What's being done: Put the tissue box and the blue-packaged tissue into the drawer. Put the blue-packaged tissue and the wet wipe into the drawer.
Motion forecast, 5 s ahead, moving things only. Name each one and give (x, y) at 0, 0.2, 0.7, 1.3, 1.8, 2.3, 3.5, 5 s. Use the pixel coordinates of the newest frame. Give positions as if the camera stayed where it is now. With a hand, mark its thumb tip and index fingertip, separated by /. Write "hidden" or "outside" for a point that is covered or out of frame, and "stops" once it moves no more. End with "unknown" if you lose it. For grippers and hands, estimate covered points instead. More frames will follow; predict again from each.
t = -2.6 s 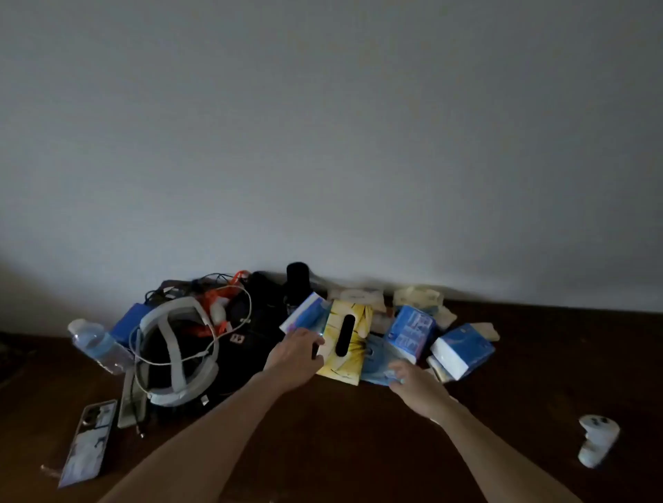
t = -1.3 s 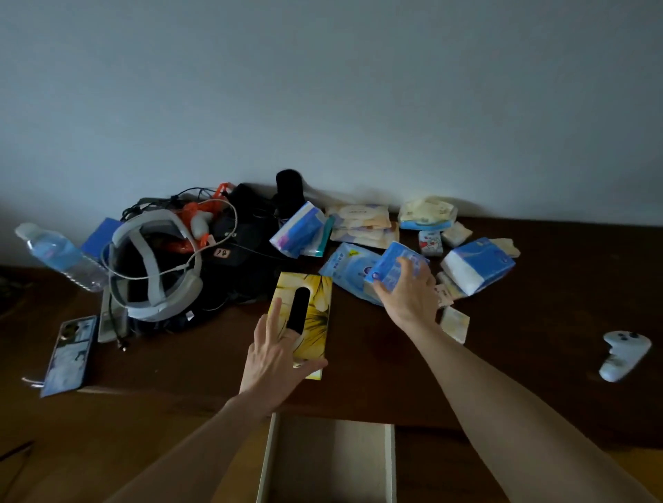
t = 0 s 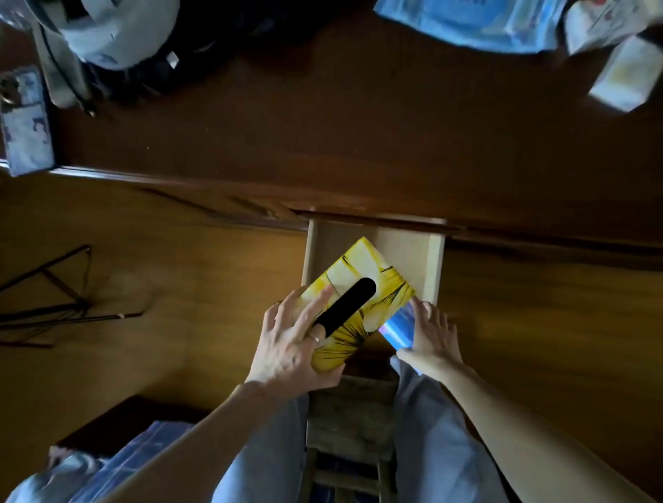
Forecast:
yellow tissue box: (350, 303) (352, 288) (355, 269) (339, 296) (336, 282) (333, 279) (343, 307) hidden
blue tissue pack: (400, 327) (396, 303) (394, 269) (396, 292) (385, 290) (369, 296) (380, 298) hidden
light blue wet wipes pack: (471, 19) hidden hidden hidden hidden hidden hidden outside
right hand: (398, 354)/(411, 297) (398, 333)/(406, 283) (394, 287)/(398, 249) (391, 300)/(404, 264) (382, 297)/(395, 271) (363, 292)/(384, 264) (374, 293)/(388, 273) (637, 52)/(659, 24)

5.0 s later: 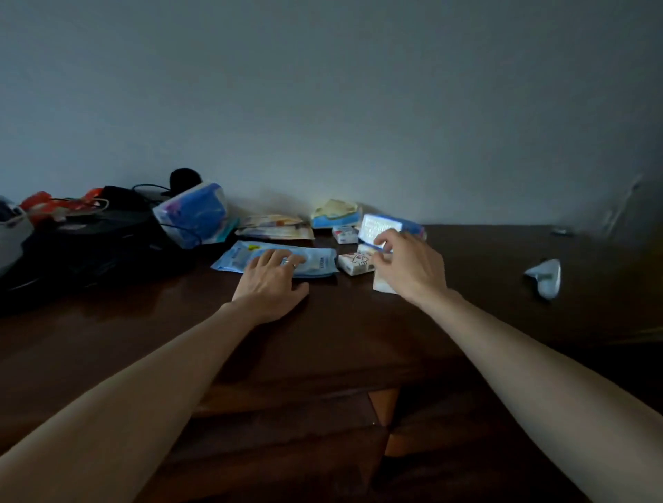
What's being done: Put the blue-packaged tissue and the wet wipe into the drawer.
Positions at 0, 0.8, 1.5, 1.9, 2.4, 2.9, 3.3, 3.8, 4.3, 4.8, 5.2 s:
blue tissue pack: (390, 234) (405, 232) (424, 233) (410, 241) outside outside outside outside outside outside outside
light blue wet wipes pack: (276, 258) (258, 269) (273, 268) (245, 284) outside outside outside outside outside stops
left hand: (309, 284)/(302, 256) (290, 278)/(290, 268) (298, 277)/(296, 268) (282, 292)/(284, 275) outside outside outside outside outside outside outside
right hand: (374, 253)/(376, 244) (415, 231)/(415, 227) (397, 238)/(416, 226) (407, 254)/(431, 250) outside outside outside outside outside outside outside

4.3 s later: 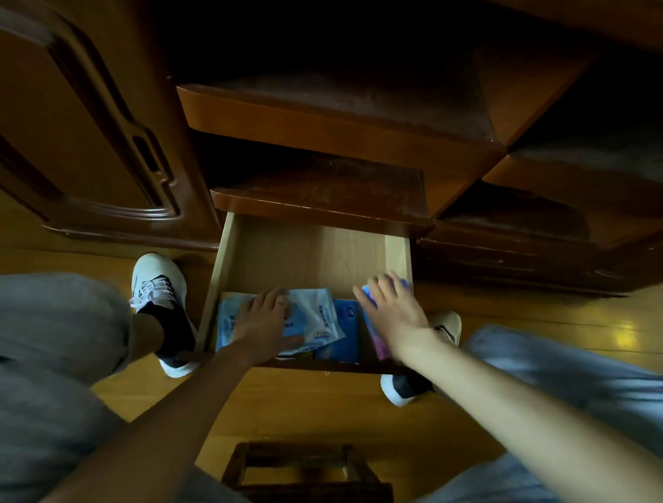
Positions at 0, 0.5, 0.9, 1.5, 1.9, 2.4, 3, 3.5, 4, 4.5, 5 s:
light blue wet wipes pack: (282, 322) (282, 321) (286, 318) (291, 309) (292, 309) (299, 295) (283, 258) (273, 259) (285, 258) (277, 243) (261, 246)
left hand: (304, 337)/(285, 305) (303, 339)/(288, 313) (303, 340)/(289, 316) (298, 340)/(282, 304) (296, 338)/(279, 293) (281, 276)/(280, 270) (225, 299)/(222, 270) (258, 286)/(252, 289) (257, 285)/(248, 291) (234, 280)/(234, 251) (223, 280)/(219, 245)
right hand: (372, 323)/(356, 279) (378, 359)/(356, 289) (361, 351)/(360, 289) (374, 351)/(363, 302) (334, 304)/(344, 299) (311, 279)/(316, 275) (314, 261)/(317, 258) (293, 288)/(306, 289) (319, 282)/(323, 287) (296, 233)/(325, 237) (276, 276)/(285, 270)

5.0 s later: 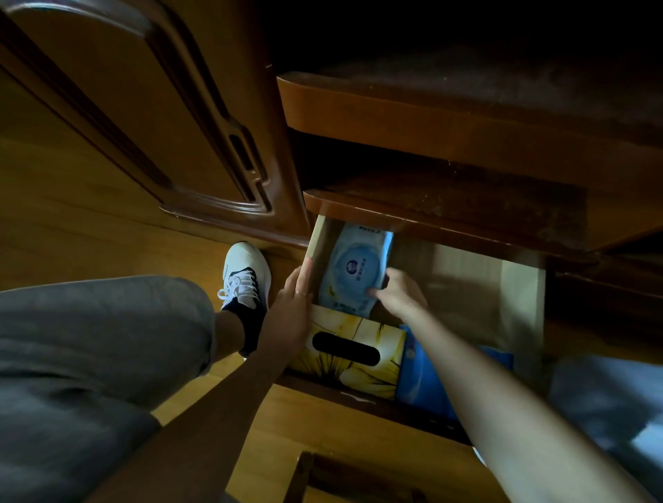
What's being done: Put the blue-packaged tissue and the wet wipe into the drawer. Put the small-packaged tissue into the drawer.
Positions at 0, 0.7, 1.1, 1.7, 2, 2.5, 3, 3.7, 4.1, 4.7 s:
small red-patterned tissue packet: hidden hidden outside outside outside outside hidden (458, 316) (443, 313) (445, 341)
small white tissue packet: hidden hidden hidden hidden outside hidden hidden (576, 358) (527, 347) (481, 361)
small white tissue packet: hidden hidden hidden hidden hidden outside hidden (529, 328) (490, 325) (463, 347)
left hand: (308, 291)/(307, 255) (311, 291)/(313, 258) (326, 268)/(335, 223) unknown
right hand: (364, 290)/(374, 283) (361, 292)/(375, 269) (443, 284)/(426, 254) unknown

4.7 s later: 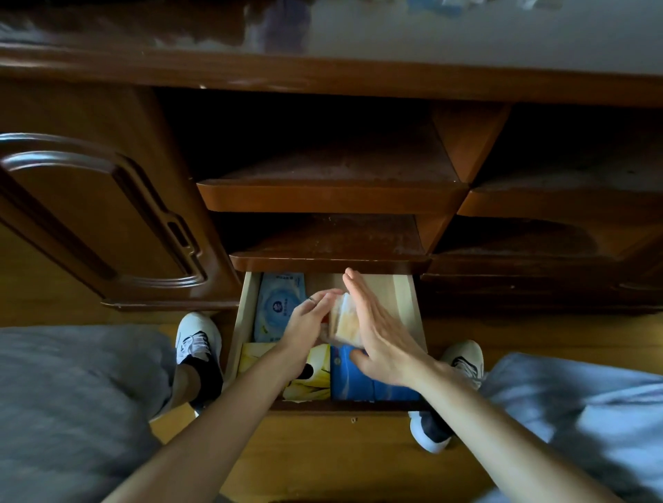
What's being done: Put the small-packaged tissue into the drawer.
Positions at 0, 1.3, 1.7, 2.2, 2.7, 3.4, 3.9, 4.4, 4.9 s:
small red-patterned tissue packet: (331, 319) (324, 322) (327, 328) (377, 327) (381, 324) hidden hidden hidden hidden
small white tissue packet: (348, 319) (334, 314) (335, 319) (378, 317) (380, 316) (379, 331) (388, 328) stops
small white tissue packet: (340, 317) (328, 317) (331, 322) (378, 322) (381, 321) hidden hidden hidden hidden
left hand: (332, 295)/(344, 296) (317, 292)/(349, 307) (322, 302)/(350, 313) (325, 326)/(320, 314) (324, 347)/(318, 341) (323, 345)/(316, 343) (325, 349)/(317, 340) (339, 142)/(353, 129) outside
right hand: (354, 345)/(351, 273) (334, 334)/(335, 282) (331, 335)/(336, 288) (372, 319)/(372, 289) (379, 316)/(369, 313) (376, 332)/(380, 323) (365, 311)/(370, 304) (448, 144)/(427, 139) (493, 2)/(498, 40)

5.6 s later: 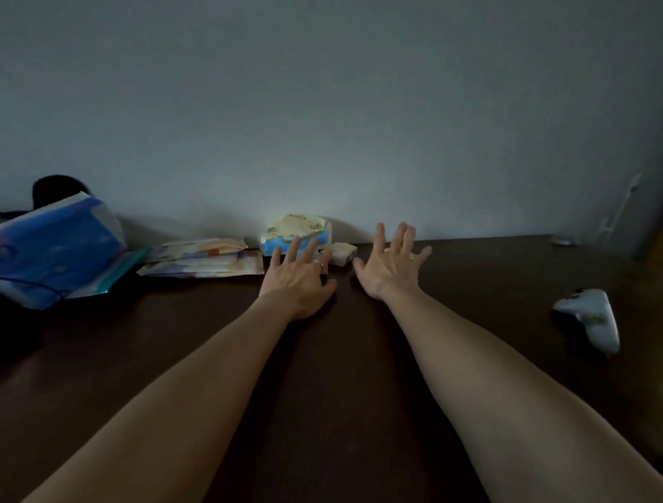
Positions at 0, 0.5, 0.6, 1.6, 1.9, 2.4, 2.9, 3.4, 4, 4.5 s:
small blue-printed tissue packet: (319, 260) hidden hidden outside (119, 445) (145, 495) outside hidden hidden outside
small cream tissue packet: (343, 253) (327, 255) (329, 257) outside outside outside outside hidden hidden outside
small white tissue packet: (401, 270) (401, 269) (402, 271) outside (267, 499) (168, 414) outside hidden hidden outside
left hand: (335, 279)/(328, 249) (315, 272)/(305, 255) (314, 271)/(308, 253) outside outside/(89, 405) outside/(33, 435) outside unknown
right hand: (358, 260)/(382, 230) (337, 251)/(343, 243) (337, 255)/(341, 248) outside/(147, 439) outside/(292, 419) (168, 398)/(209, 358) outside unknown

